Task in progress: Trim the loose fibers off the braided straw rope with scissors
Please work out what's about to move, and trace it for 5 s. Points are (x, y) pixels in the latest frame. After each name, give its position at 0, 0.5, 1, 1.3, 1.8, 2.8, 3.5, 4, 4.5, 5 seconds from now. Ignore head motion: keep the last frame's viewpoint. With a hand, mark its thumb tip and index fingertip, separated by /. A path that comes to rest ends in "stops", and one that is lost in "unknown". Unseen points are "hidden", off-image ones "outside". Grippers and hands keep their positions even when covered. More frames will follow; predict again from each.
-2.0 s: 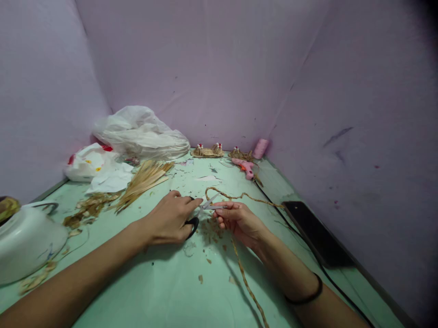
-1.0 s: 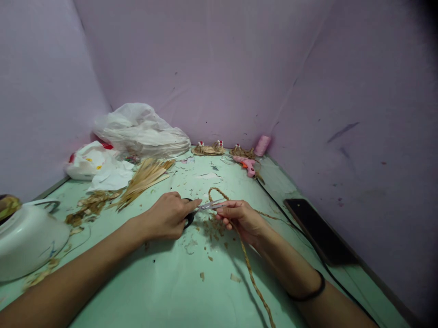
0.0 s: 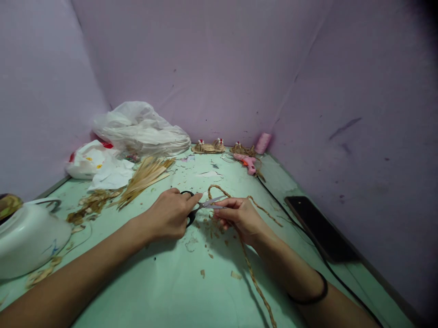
black-handled scissors: (201, 206) (199, 207) (205, 192) (177, 175) (175, 177) hidden (201, 203) (199, 206) (195, 196) (191, 187)
braided straw rope: (235, 228) (235, 227) (217, 230) (215, 231) (211, 233) (226, 218) (233, 221) (233, 222) (230, 221) (225, 225)
left hand: (185, 217)/(203, 197) (183, 217)/(201, 207) (197, 205)/(206, 194) (190, 182)/(183, 172) (186, 185)/(180, 176) unknown
right hand: (213, 212)/(214, 209) (214, 211)/(217, 211) (210, 232)/(204, 229) (202, 225)/(207, 220) (199, 225)/(200, 224) (212, 205)/(215, 205) (214, 209)/(212, 204) (215, 210)/(211, 206) (215, 207)/(216, 203) (218, 219)/(206, 206)

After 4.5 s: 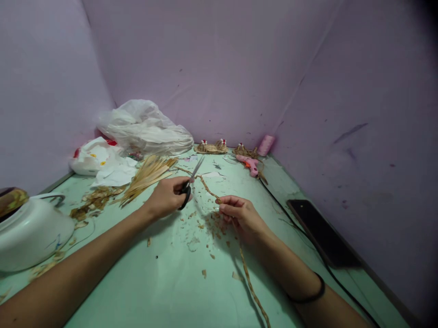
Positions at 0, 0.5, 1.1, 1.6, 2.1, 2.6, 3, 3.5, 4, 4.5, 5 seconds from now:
black-handled scissors: (198, 196) (194, 187) (195, 184) (195, 181) (199, 185) (204, 204) (202, 205) (203, 203) (198, 194) (196, 187) (199, 190)
braided straw rope: (233, 222) (227, 225) (223, 226) (216, 229) (220, 229) (232, 223) (233, 223) (235, 223) (234, 223) (222, 234) (227, 234)
right hand: (218, 207)/(219, 203) (221, 219)/(209, 206) (210, 212)/(213, 215) (204, 220)/(204, 222) (208, 211)/(210, 213) (219, 207)/(218, 199) (219, 209)/(219, 202) (221, 207)/(222, 201) (221, 199)/(219, 201) (206, 215)/(203, 219) (210, 212)/(209, 211)

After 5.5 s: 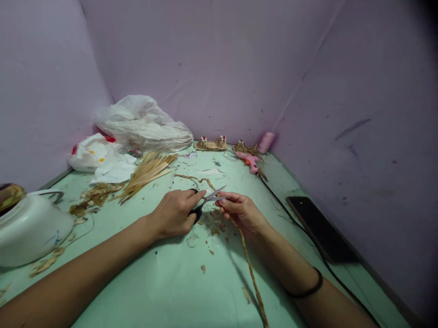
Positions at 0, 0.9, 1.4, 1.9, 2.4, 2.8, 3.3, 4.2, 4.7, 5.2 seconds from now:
black-handled scissors: (203, 200) (195, 185) (201, 193) (199, 194) (200, 193) (202, 199) (203, 200) (198, 190) (188, 195) (198, 196)
left hand: (193, 213)/(207, 193) (196, 199)/(198, 189) (193, 207)/(202, 189) (192, 206)/(200, 189) (193, 205)/(199, 189) (194, 211)/(203, 192) (194, 214)/(205, 193) (191, 204)/(204, 198) (193, 208)/(199, 194) (186, 208)/(199, 200)

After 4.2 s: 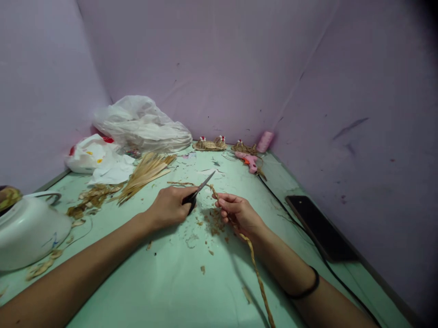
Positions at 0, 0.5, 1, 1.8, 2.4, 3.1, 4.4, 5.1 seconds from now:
black-handled scissors: (197, 190) (187, 195) (197, 196) (197, 202) (196, 204) (191, 184) (199, 194) (200, 204)
braided straw rope: (233, 226) (234, 226) (237, 224) (242, 225) (244, 228) (240, 226) (236, 227) (237, 228)
left hand: (191, 204)/(203, 199) (192, 209)/(198, 194) (185, 208)/(198, 201) (182, 214)/(192, 210) (180, 218)/(195, 210) (189, 199)/(191, 192) (195, 210)/(197, 197) (185, 217)/(196, 208)
right hand: (217, 202)/(216, 197) (221, 206)/(218, 199) (217, 198)/(216, 199) (217, 205)/(212, 202) (218, 209)/(215, 208) (217, 205)/(216, 203) (216, 197)/(215, 203) (215, 208)/(206, 204)

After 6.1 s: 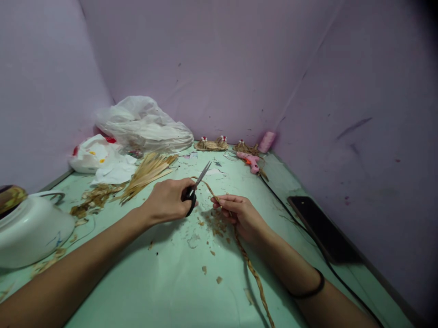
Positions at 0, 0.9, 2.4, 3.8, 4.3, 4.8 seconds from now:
black-handled scissors: (196, 185) (202, 203) (195, 184) (204, 195) (204, 199) (203, 202)
left hand: (194, 202)/(195, 194) (186, 214)/(197, 208) (204, 197)/(200, 189) (193, 207)/(204, 205) (192, 210)/(207, 194) (188, 215)/(202, 204)
right hand: (218, 204)/(213, 201) (216, 205)/(216, 208) (215, 201)/(210, 203) (221, 203)/(221, 199) (218, 203)/(218, 202) (218, 207)/(213, 201)

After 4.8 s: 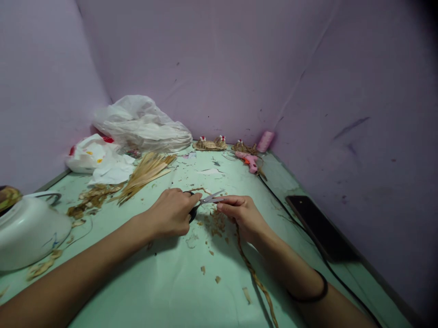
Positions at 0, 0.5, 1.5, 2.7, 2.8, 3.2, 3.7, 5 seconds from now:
black-handled scissors: (201, 202) (202, 198) (173, 168) hidden hidden (152, 193) stops
braided straw rope: (237, 228) (238, 228) (230, 229) (229, 236) (228, 238) (207, 231) (213, 233) (206, 242)
left hand: (187, 215)/(200, 204) (188, 208)/(199, 206) (186, 177)/(178, 167) (193, 177)/(192, 182) (191, 175)/(189, 183) (190, 180)/(187, 188) (186, 175)/(182, 186) (183, 168)/(178, 182)
right hand: (216, 207)/(211, 201) (217, 204)/(215, 202) (211, 217)/(205, 210) (210, 206)/(204, 207) (209, 203)/(200, 214) (197, 226)/(194, 242) (206, 202)/(197, 210) (182, 197)/(182, 211)

